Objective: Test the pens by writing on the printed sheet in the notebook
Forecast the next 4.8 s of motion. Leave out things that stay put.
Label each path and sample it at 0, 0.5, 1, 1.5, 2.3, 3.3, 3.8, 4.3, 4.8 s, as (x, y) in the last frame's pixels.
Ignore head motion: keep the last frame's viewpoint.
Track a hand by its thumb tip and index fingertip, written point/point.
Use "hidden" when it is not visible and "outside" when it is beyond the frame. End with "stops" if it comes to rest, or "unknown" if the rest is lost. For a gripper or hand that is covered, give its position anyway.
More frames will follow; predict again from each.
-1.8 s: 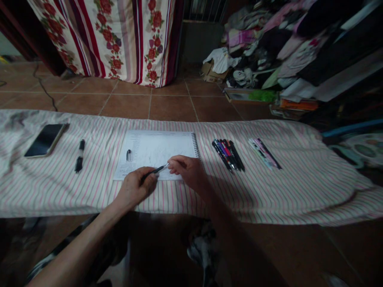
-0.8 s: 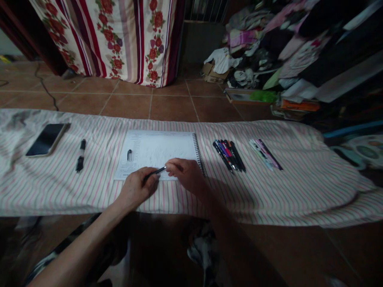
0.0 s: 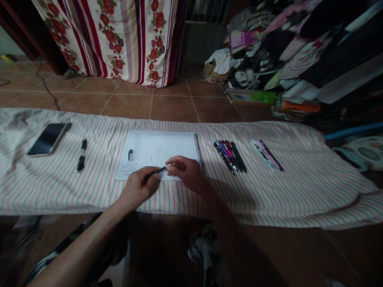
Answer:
black pen with silver tip: (156, 172) (156, 172) (157, 172) (157, 171) (161, 164) (155, 159) (150, 156) (151, 155) (151, 152)
left hand: (157, 174)/(161, 172) (158, 175)/(163, 173) (157, 175)/(163, 173) (157, 173)/(163, 171) (163, 166)/(166, 158) (158, 158)/(161, 156) (154, 157)/(154, 153) (156, 156)/(157, 152) (157, 153)/(157, 151)
right hand: (167, 168)/(166, 166) (167, 168)/(166, 168) (169, 170)/(170, 173) (168, 168)/(171, 173) (169, 161)/(170, 162) (174, 157)/(173, 156) (169, 153)/(170, 153) (171, 151)/(170, 150) (172, 150)/(170, 148)

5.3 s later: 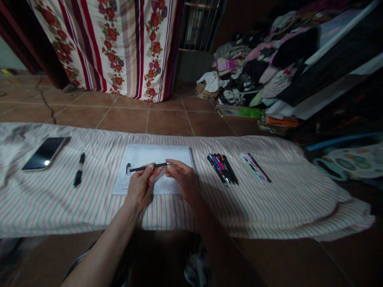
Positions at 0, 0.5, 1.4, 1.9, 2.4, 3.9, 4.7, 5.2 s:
black pen with silver tip: (148, 167) (149, 167) (155, 167) (161, 178) stops
left hand: (153, 166)/(153, 165) (153, 167)/(155, 166) (159, 169)/(159, 164) (165, 182)/(167, 181) (160, 178)/(163, 175) (163, 179)/(165, 178) (162, 178)/(165, 180) (162, 178)/(164, 175)
right hand: (168, 165)/(166, 161) (168, 165)/(167, 164) (175, 161)/(174, 163) (172, 169)/(171, 169) (169, 167)/(169, 168) (170, 168)/(169, 169) (171, 166)/(167, 164) (169, 165)/(167, 167)

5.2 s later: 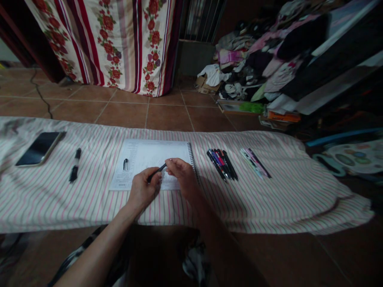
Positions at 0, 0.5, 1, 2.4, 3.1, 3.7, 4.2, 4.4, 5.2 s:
black pen with silver tip: (157, 171) (158, 172) (159, 172) hidden (163, 171) (193, 157) (189, 158) (188, 157) (186, 157)
right hand: (167, 161)/(165, 163) (167, 161)/(165, 162) (169, 162)/(165, 160) (167, 162)/(167, 157) (170, 167)/(164, 161) (182, 151)/(178, 153) (179, 153)/(177, 155) stops

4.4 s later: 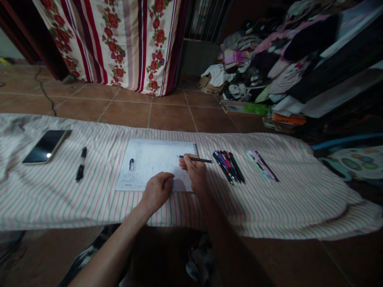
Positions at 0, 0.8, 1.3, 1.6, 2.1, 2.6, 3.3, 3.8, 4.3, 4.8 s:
black pen with silver tip: (195, 159) (192, 159) (191, 160) (191, 160) (193, 159) (201, 159) (185, 166) (195, 164) stops
clear pen cap with black clip: (131, 164) (131, 164) (131, 164) (131, 164) (131, 164) (131, 164) (131, 164) (131, 162) (133, 163) (147, 161)
left hand: (170, 179)/(174, 177) (170, 180)/(175, 177) (170, 180)/(175, 177) (170, 180)/(175, 177) (170, 179)/(175, 178) (170, 180)/(174, 178) (125, 162)/(127, 159) (131, 163)/(131, 159) (133, 166)/(130, 156) (145, 158)/(142, 157)
right hand: (185, 155)/(183, 157) (183, 156)/(181, 154) (181, 158)/(180, 155) (182, 157)/(180, 155) (184, 157)/(182, 154) (192, 154)/(189, 151) (187, 163)/(182, 154) (190, 160)/(190, 153) (187, 160)/(187, 153) (183, 160)/(179, 157)

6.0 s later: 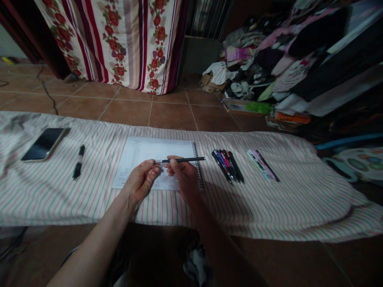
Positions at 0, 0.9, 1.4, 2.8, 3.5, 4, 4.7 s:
black pen with silver tip: (183, 159) (179, 163) (178, 164) (164, 172) (161, 183) (165, 181) (168, 175)
clear pen cap with black clip: (157, 163) (161, 162) (161, 163) (155, 157) (168, 162) (174, 165) (177, 162)
left hand: (153, 163)/(153, 162) (156, 164)/(155, 162) (156, 164)/(154, 163) (156, 163)/(155, 154) (167, 171)/(168, 161) (174, 175)/(176, 178) (172, 176)/(173, 181)
right hand: (171, 159)/(167, 158) (169, 161)/(170, 161) (176, 158)/(171, 163) (162, 171)/(157, 166) (173, 158)/(166, 160) (177, 158)/(171, 160) (178, 158)/(172, 161)

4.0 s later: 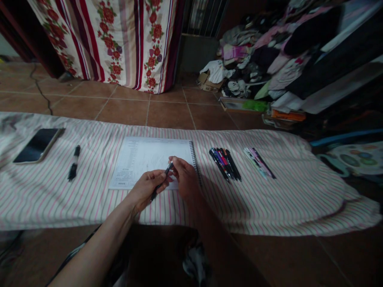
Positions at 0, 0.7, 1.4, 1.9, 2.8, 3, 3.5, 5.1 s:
black pen with silver tip: (162, 181) (165, 175) (168, 173) (169, 174) (164, 171) (164, 170) (168, 168) hidden
clear pen cap with black clip: (171, 164) (174, 161) (175, 161) (175, 161) (186, 161) hidden hidden hidden
left hand: (171, 175)/(173, 178) (169, 175)/(170, 180) (173, 175)/(172, 180) (174, 176)/(174, 181) (167, 168)/(170, 170) (165, 166)/(171, 162) (164, 164)/(170, 163) (173, 175)/(172, 168)
right hand: (174, 157)/(168, 160) (175, 157)/(169, 161) (177, 157)/(171, 160) (179, 157)/(172, 158) (187, 158)/(189, 156) (164, 178)/(161, 178) (164, 169)/(165, 165) unknown

